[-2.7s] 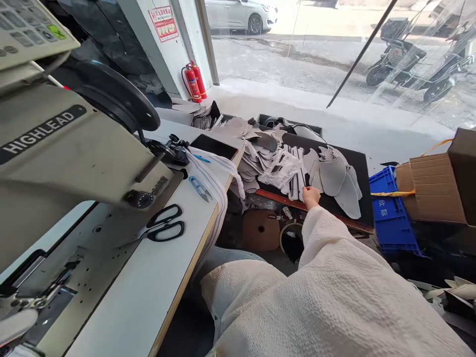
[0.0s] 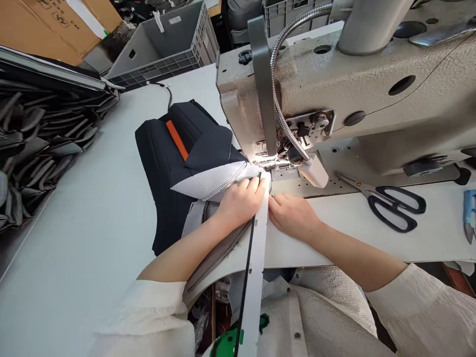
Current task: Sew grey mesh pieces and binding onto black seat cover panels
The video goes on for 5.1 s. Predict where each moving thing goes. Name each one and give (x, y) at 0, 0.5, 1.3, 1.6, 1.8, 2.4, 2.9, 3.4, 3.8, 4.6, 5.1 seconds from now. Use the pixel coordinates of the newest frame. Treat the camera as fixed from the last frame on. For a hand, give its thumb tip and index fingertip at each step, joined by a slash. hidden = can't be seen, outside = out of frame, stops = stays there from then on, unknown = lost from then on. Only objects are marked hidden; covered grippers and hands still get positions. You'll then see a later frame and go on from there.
black seat cover panel with orange stripe: (193, 180) (194, 181) (187, 183) (188, 184) (182, 188) (181, 195) (182, 198) (182, 206) (183, 193) (180, 179) (179, 167)
long white strip with black edge: (257, 263) (266, 264) (223, 256) (273, 262) (285, 248) (240, 232) (250, 236) (270, 224) (270, 204) (267, 184) (267, 182)
left hand: (257, 189)/(264, 180) (261, 193)/(265, 177) (255, 189)/(264, 179) (266, 203)/(268, 185) (269, 201)/(270, 181) (259, 209)/(261, 188) (257, 218)/(267, 201) (274, 217)/(271, 193) (267, 219)/(275, 204) (269, 196)/(270, 188) (259, 200)/(265, 193)
right hand: (272, 206)/(275, 209) (273, 208)/(276, 210) (271, 192)/(267, 183) (275, 198)/(274, 199) (285, 192)/(281, 190) (241, 273)/(226, 258) (235, 270)/(231, 267) (275, 264)/(266, 261) (275, 254)/(267, 247) (274, 226)/(267, 207) (279, 209)/(271, 199)

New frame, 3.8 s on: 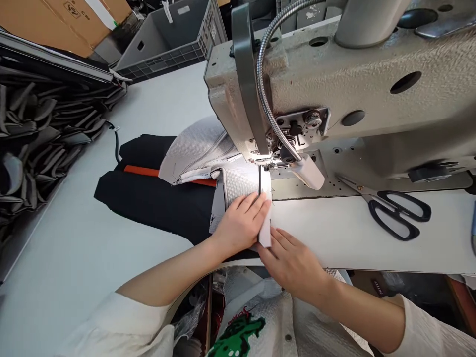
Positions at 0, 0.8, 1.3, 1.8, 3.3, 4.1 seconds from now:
black seat cover panel with orange stripe: (178, 188) (176, 175) (177, 162) (177, 142) (192, 154) (139, 280)
long white strip with black edge: (265, 203) (263, 183) (264, 181) (237, 133) hidden hidden
left hand: (261, 219)/(270, 204) (265, 196)/(267, 187) (255, 199)/(261, 193) (255, 175)/(260, 173) (188, 168)/(195, 167) (151, 190)/(151, 176)
right hand: (266, 254)/(260, 247) (268, 225)/(262, 207) (274, 209)/(267, 198) (277, 207)/(268, 198) (277, 219)/(269, 204) (198, 265)/(170, 277)

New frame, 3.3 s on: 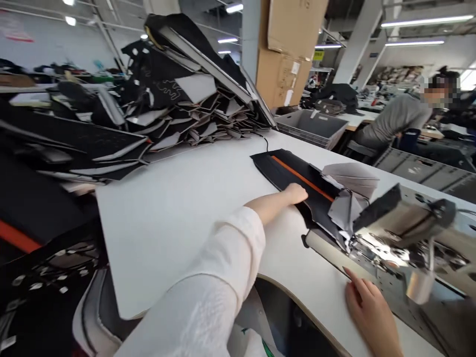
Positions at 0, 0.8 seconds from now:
black seat cover panel with orange stripe: (309, 190) (214, 225)
left hand: (300, 195)/(300, 197) (268, 187)/(270, 180)
right hand: (347, 283)/(343, 267) (286, 255)/(272, 245)

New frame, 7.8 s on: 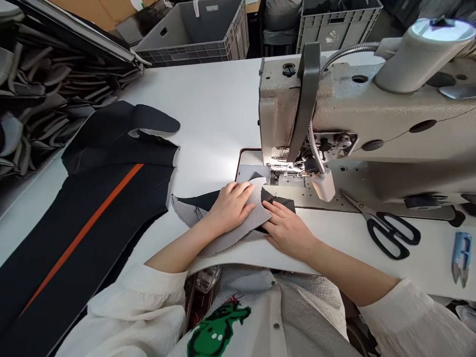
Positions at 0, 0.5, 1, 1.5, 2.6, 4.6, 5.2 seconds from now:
small curved black panel: (223, 206) (230, 203) (234, 201) (236, 201) (232, 198) (235, 141) (240, 127)
rounded grey mesh piece: (239, 218) (250, 216) (255, 216) (260, 214) (261, 213) (240, 180) (238, 170)
left hand: (253, 202)/(254, 186) (266, 192)/(268, 182) (265, 191)/(272, 185) (269, 187)/(275, 182) (264, 186)/(271, 188) (270, 191)/(274, 187) (270, 185)/(274, 184)
right hand: (262, 233)/(257, 222) (285, 221)/(269, 221) (291, 219)/(273, 217) (295, 215)/(278, 214) (286, 218)/(278, 218) (231, 236)/(228, 223) (282, 203)/(276, 191)

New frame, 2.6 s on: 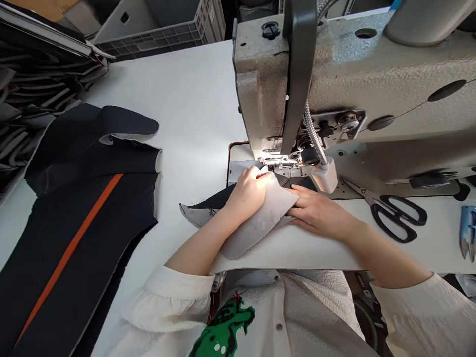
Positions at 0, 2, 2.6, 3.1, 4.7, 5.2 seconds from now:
small curved black panel: (225, 202) (219, 135) (221, 118) (228, 100) (167, 162) (156, 158)
rounded grey mesh piece: (259, 216) (231, 181) (227, 169) (222, 152) (190, 218) (187, 213)
left hand: (259, 182)/(268, 183) (266, 187)/(271, 182) (266, 180)/(270, 179) (264, 162)/(263, 164) (226, 203)/(230, 191) (225, 208)/(231, 193)
right hand: (288, 215)/(278, 216) (230, 240)/(225, 227) (281, 199)/(274, 186) (281, 200)/(272, 186) unknown

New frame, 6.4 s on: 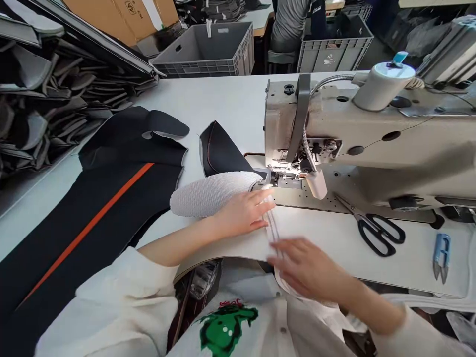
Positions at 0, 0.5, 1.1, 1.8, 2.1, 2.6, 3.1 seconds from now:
small curved black panel: (223, 154) (209, 173) (215, 176) (215, 170) (214, 168) (233, 158) (233, 156)
rounded grey mesh piece: (216, 194) (239, 201) (240, 209) (239, 210) (239, 209) (249, 204) (253, 202)
white striped binding tape: (277, 243) (269, 236) (269, 240) (271, 240) (272, 239) (283, 239) (287, 240)
left hand: (263, 224)/(269, 206) (249, 211)/(253, 194) (256, 206)/(258, 189) (258, 200)/(263, 188) (257, 199)/(262, 188) (269, 188)/(273, 183) (272, 188)/(276, 181)
right hand: (286, 276)/(274, 266) (263, 212)/(262, 189) (261, 223)/(262, 188) (261, 223)/(263, 192) (260, 221)/(262, 194) (275, 203)/(274, 193) (275, 207)/(276, 188)

